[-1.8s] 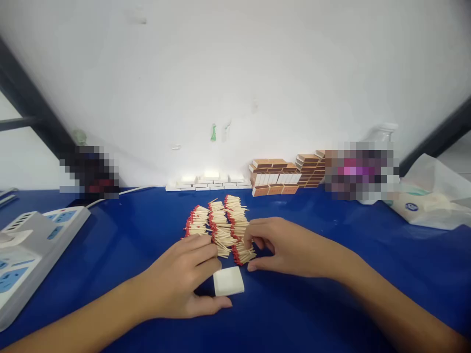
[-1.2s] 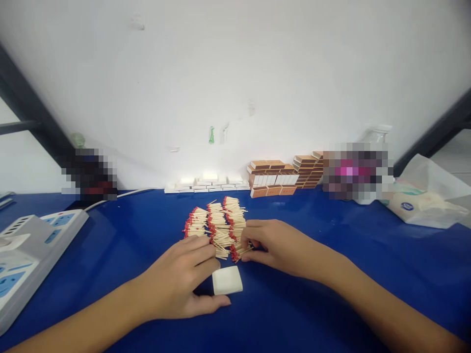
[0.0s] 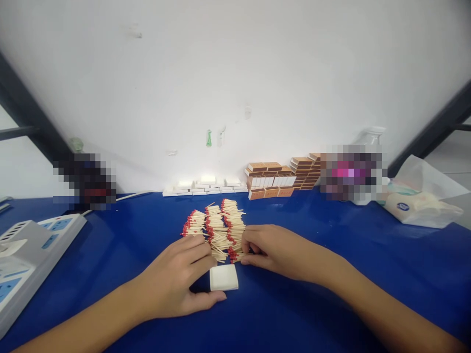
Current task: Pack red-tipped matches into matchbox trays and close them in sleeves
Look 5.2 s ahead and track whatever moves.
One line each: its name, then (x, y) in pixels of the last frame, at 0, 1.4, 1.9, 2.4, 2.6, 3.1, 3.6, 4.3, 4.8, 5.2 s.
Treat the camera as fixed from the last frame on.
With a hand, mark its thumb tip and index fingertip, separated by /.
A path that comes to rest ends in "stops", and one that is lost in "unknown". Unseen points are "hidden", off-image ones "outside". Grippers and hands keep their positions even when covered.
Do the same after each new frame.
bunch of red-tipped matches: hidden (242, 247) (241, 237) (240, 237) (240, 238) (239, 242) (229, 269) (223, 283) stops
right hand: (243, 260)/(254, 258) (246, 251)/(262, 254) (243, 239)/(250, 243) (241, 240)/(248, 245) (242, 240)/(248, 246) (240, 244)/(249, 251) (230, 276)/(235, 279) (225, 286)/(227, 286) (229, 278)/(232, 282) (227, 283)/(228, 285)

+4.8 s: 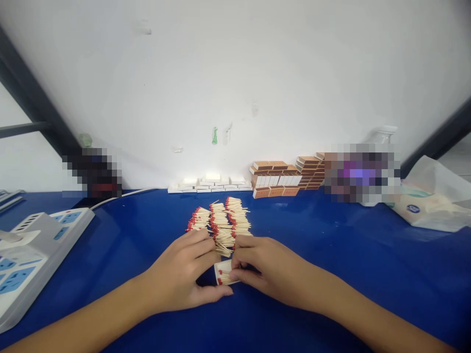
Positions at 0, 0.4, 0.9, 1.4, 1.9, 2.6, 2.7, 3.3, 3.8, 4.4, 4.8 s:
bunch of red-tipped matches: hidden hidden hidden (245, 255) (244, 254) (246, 253) (245, 252) (229, 268) stops
right hand: (233, 274)/(236, 278) (231, 278)/(232, 280) (253, 234)/(261, 241) (248, 257)/(256, 256) (247, 253)/(257, 257) (255, 255)/(260, 257) (257, 255)/(261, 257) (234, 269)/(237, 271) (237, 271)/(244, 274) (235, 269)/(240, 272) (234, 268)/(238, 270)

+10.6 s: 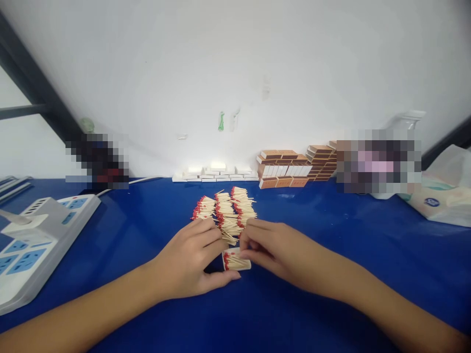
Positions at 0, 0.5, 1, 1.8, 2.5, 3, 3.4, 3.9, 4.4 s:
right hand: (243, 251)/(249, 257) (244, 256)/(249, 261) (242, 255)/(241, 256) (239, 256)/(238, 261) (238, 253)/(241, 259) (240, 255)/(233, 247) (239, 256)/(237, 252) (255, 236)/(257, 240) (252, 237)/(259, 242)

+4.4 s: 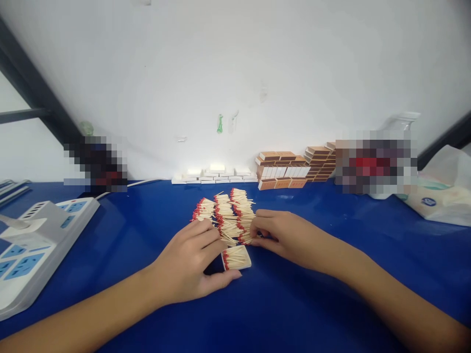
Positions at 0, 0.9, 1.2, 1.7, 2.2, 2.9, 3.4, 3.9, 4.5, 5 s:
bunch of red-tipped matches: (248, 240) (248, 241) (248, 241) (248, 241) (248, 233) (240, 246) (234, 257) (234, 251) (235, 252) (237, 260)
right hand: (252, 239)/(259, 244) (250, 240)/(262, 245) (253, 241)/(261, 246) (249, 239)/(260, 244) (256, 231)/(259, 235) (245, 244)/(249, 247) (240, 260)/(249, 260) (245, 251)/(251, 255) (242, 251)/(251, 258) (246, 258)/(251, 262)

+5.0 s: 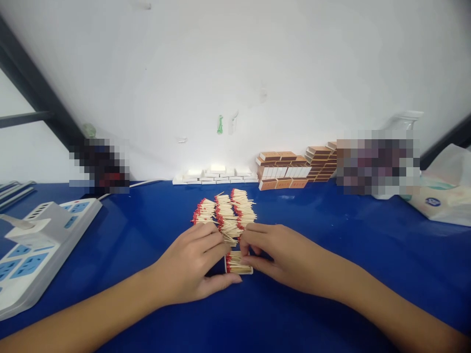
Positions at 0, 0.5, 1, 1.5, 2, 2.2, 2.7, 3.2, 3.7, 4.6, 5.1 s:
left hand: (240, 278)/(234, 255) (241, 278)/(234, 254) (240, 280)/(234, 254) (241, 278)/(233, 255) (240, 276)/(233, 255) (240, 279)/(234, 255) (241, 279)/(232, 256) (240, 279)/(233, 256) (241, 279)/(234, 257) (239, 268)/(233, 248) (240, 268)/(229, 250)
right hand: (246, 258)/(251, 263) (256, 241)/(263, 246) (257, 241)/(262, 244) (256, 240)/(261, 245) (257, 241)/(263, 245) (257, 241)/(263, 246) (256, 241)/(264, 246) (256, 241)/(262, 247) (256, 241)/(264, 247) (251, 233)/(254, 237) (246, 240)/(251, 244)

